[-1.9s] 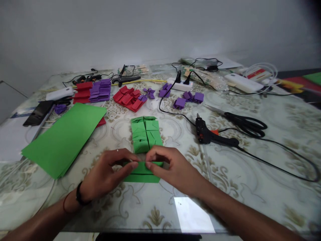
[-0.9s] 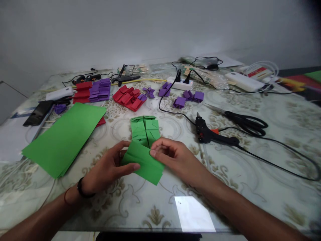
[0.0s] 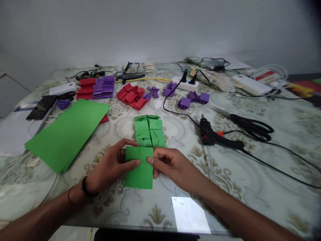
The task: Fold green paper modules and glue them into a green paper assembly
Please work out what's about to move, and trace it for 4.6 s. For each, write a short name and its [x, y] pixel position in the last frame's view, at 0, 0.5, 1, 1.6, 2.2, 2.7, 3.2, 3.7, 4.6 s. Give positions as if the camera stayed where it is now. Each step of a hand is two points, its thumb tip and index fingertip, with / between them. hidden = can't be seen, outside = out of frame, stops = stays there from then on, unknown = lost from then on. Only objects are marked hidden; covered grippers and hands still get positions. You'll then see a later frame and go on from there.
creased green paper sheet: [139, 168] [140, 166] [152, 151] [138, 170] [139, 162] [139, 169] [133, 155] [140, 163] [134, 166]
left hand: [142, 161]/[139, 148] [144, 164]/[145, 165] [132, 144]/[129, 155] [145, 164]/[143, 169] [144, 168]/[136, 176] [140, 174]/[128, 181] [138, 156]/[132, 168] [140, 156]/[137, 155] [132, 152]/[130, 155]
right hand: [143, 159]/[155, 168] [143, 156]/[154, 165] [159, 142]/[168, 154] [141, 166]/[158, 170] [149, 174]/[158, 175] [156, 171]/[160, 174] [154, 157]/[156, 160] [148, 158]/[152, 163] [160, 161]/[160, 161]

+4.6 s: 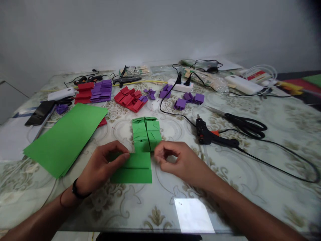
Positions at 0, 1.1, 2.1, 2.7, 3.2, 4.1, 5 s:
creased green paper sheet: [132, 168] [145, 152] [140, 166] [140, 159] [142, 169] [136, 180] [139, 183]
left hand: [130, 154]/[128, 158] [138, 161]/[135, 151] [134, 167]/[142, 157] [131, 152]/[128, 142] [127, 151]/[132, 149] [136, 164]/[137, 150] [137, 158]/[132, 168]
right hand: [158, 162]/[158, 162] [149, 156]/[149, 145] [144, 166]/[138, 145] [150, 151]/[149, 147] [153, 154]/[147, 150] [142, 170]/[143, 168] [137, 172]/[157, 178]

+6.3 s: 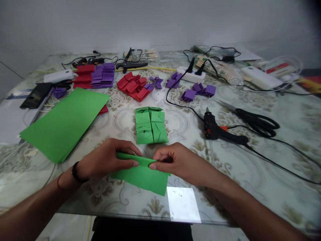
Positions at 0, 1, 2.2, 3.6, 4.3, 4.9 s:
creased green paper sheet: [143, 173] [138, 175] [139, 175] [144, 174] [143, 171] [136, 168]
left hand: [138, 163]/[141, 157] [141, 163]/[135, 169] [141, 160]/[138, 169] [141, 155]/[128, 168] [140, 155]/[140, 160] [135, 153]/[133, 159]
right hand: [145, 168]/[156, 170] [143, 165]/[154, 169] [144, 161]/[147, 166] [148, 156]/[150, 162] [150, 157]/[151, 162] [157, 161]/[159, 163]

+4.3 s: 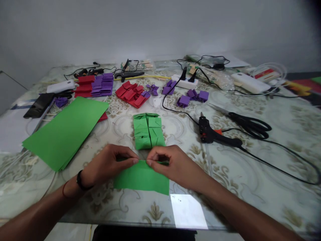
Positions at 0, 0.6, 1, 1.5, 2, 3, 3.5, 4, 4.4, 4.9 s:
creased green paper sheet: [142, 177] [135, 174] [137, 167] [143, 178] [156, 165] [136, 169] [148, 154] [139, 148] [141, 147] [142, 153]
left hand: [138, 161]/[139, 166] [134, 158]/[131, 164] [134, 155]/[133, 160] [140, 165]/[140, 168] [125, 143]/[123, 146] [133, 153]/[131, 159] [139, 155]/[129, 145] [139, 152]/[139, 150] [131, 149]/[129, 143] [133, 147]/[135, 146]
right hand: [148, 162]/[149, 168] [155, 166]/[156, 168] [152, 157]/[152, 156] [150, 167]/[151, 171] [160, 156]/[161, 156] [159, 157]/[161, 157] [145, 160]/[151, 163] [140, 172]/[140, 166] [152, 158]/[153, 155] [152, 154]/[150, 149]

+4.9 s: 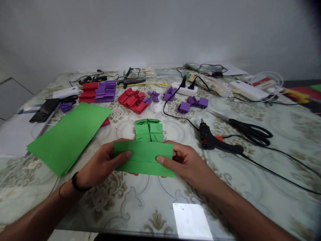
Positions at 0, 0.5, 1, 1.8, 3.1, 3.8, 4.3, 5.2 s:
creased green paper sheet: [144, 159] [145, 165] [144, 165] [144, 193] [144, 195] [140, 176] [140, 173] [137, 162]
left hand: [136, 153]/[137, 151] [130, 159]/[137, 157] [135, 162]/[138, 161] [148, 174]/[143, 181] [150, 175]/[155, 182] [142, 160]/[142, 168] [144, 164]/[144, 170] [142, 164]/[137, 171]
right hand: [154, 160]/[153, 155] [159, 158]/[152, 152] [156, 162]/[156, 162] [139, 170]/[155, 177] [142, 167]/[157, 174] [137, 175]/[153, 183] [138, 172]/[154, 182] [137, 177]/[155, 190]

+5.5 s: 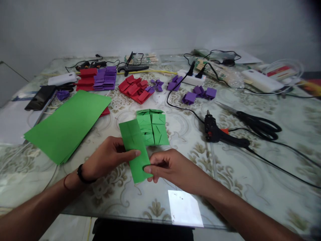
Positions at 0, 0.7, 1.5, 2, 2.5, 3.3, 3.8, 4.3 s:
creased green paper sheet: [136, 151] [142, 166] [143, 172] [144, 175] [144, 179] [142, 181] [143, 173] [143, 167]
left hand: [141, 154]/[137, 160] [150, 171]/[155, 174] [152, 165]/[157, 172] [156, 167]/[160, 174] [153, 163]/[156, 167] [151, 167]/[156, 171] [148, 157]/[153, 161] [148, 158]/[151, 161]
right hand: [137, 171]/[153, 177] [141, 161]/[156, 175] [142, 157]/[157, 168] [143, 155]/[157, 168] [143, 153]/[157, 167] [148, 149]/[157, 168] [143, 156]/[155, 166] [143, 155]/[155, 166]

